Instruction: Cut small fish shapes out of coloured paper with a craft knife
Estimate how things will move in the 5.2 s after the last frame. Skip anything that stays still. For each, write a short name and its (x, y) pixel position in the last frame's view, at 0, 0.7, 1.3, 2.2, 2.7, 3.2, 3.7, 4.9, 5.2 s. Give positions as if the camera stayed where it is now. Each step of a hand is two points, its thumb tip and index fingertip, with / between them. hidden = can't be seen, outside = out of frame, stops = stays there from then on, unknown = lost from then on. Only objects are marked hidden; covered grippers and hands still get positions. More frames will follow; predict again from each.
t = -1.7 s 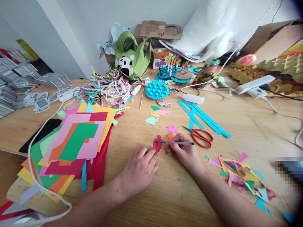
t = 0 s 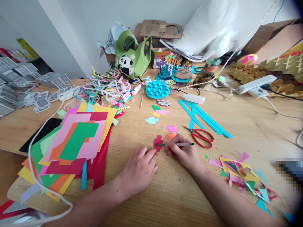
right hand: (167, 141)/(172, 146) (167, 142)/(172, 147) (167, 143)/(172, 148) (173, 138)/(177, 144) (171, 136)/(175, 142) stops

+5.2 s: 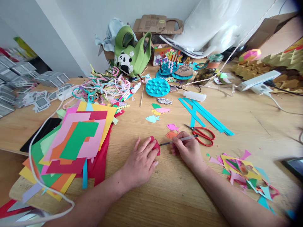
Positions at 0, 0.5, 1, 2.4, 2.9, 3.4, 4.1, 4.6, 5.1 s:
thin grey pen with black tip: (178, 140) (178, 140) (179, 140) (180, 142) (176, 141) (171, 148) (179, 144) (176, 143) (174, 144)
right hand: (170, 136)/(177, 142) (171, 136)/(176, 141) (171, 137)/(176, 142) (173, 138)/(179, 143) (171, 141)/(165, 132) (166, 147)/(160, 145) (173, 141)/(167, 144) (168, 140)/(172, 145) (166, 141)/(172, 146)

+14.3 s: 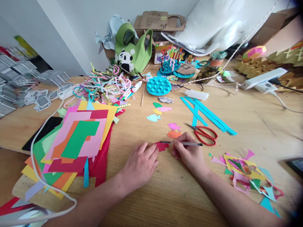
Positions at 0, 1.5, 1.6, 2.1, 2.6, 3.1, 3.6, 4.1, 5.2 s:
thin grey pen with black tip: (181, 143) (182, 143) (181, 143) (182, 143) (184, 143) (187, 142) (191, 147) (201, 135) (177, 142)
left hand: (157, 161)/(159, 150) (158, 161)/(159, 149) (158, 161)/(159, 150) (157, 161)/(159, 149) (158, 161)/(159, 149) (157, 161)/(159, 149) (156, 159)/(157, 150) (154, 154)/(157, 149) (143, 150)/(156, 141)
right hand: (172, 138)/(178, 145) (172, 139)/(179, 144) (172, 140)/(179, 145) (173, 140)/(180, 145) (174, 140)/(181, 144) (177, 137)/(182, 143) (183, 142)/(180, 137) (196, 132)/(185, 129) (169, 140)/(173, 144)

